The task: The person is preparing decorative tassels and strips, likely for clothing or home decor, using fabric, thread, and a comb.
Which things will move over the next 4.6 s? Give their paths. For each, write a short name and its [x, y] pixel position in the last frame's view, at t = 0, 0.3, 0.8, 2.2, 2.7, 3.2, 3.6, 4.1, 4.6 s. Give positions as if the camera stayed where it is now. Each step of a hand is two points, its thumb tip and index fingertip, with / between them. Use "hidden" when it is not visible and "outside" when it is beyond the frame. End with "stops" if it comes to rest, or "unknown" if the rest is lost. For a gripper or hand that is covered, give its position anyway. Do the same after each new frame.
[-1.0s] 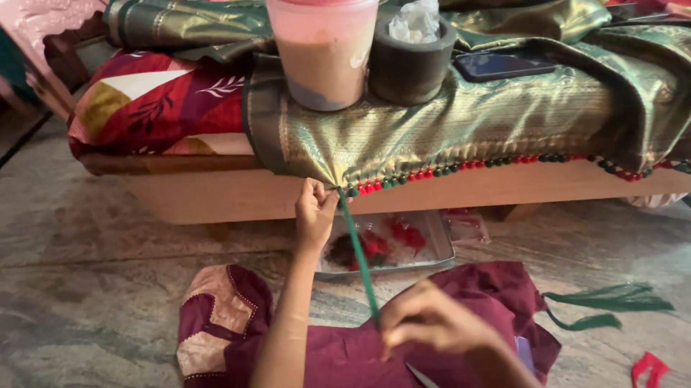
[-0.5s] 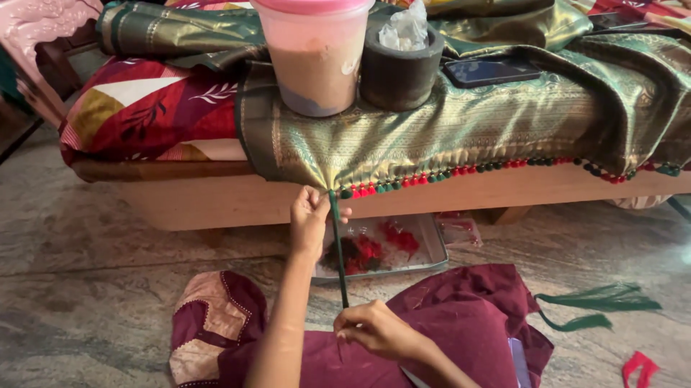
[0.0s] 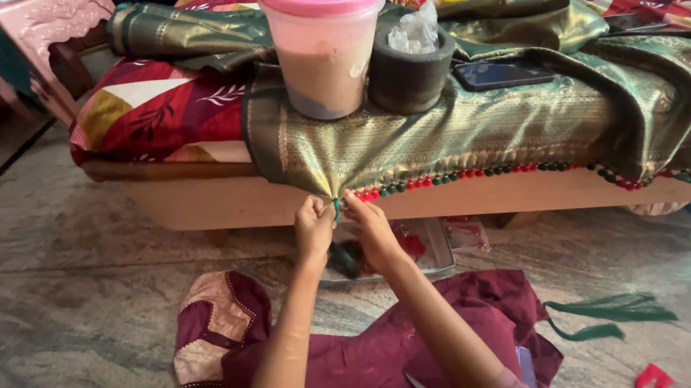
dark green tassel thread bunch: [339, 235] [332, 228] [336, 232] [333, 246] [352, 228] [345, 235] [337, 239] [333, 245] [335, 244]
purple comb: [526, 366] [526, 366] [526, 366] [526, 366] [526, 366] [526, 366] [466, 241] [385, 220] [386, 220]
left hand: [335, 203]/[322, 213] [329, 208]/[323, 206] [323, 194]/[330, 196] [332, 201]/[339, 207] [338, 192]/[347, 195] [337, 193]/[345, 195] [328, 200]/[335, 202] stops
right hand: [352, 196]/[343, 202] [334, 194]/[335, 204] [336, 211]/[335, 218] unknown

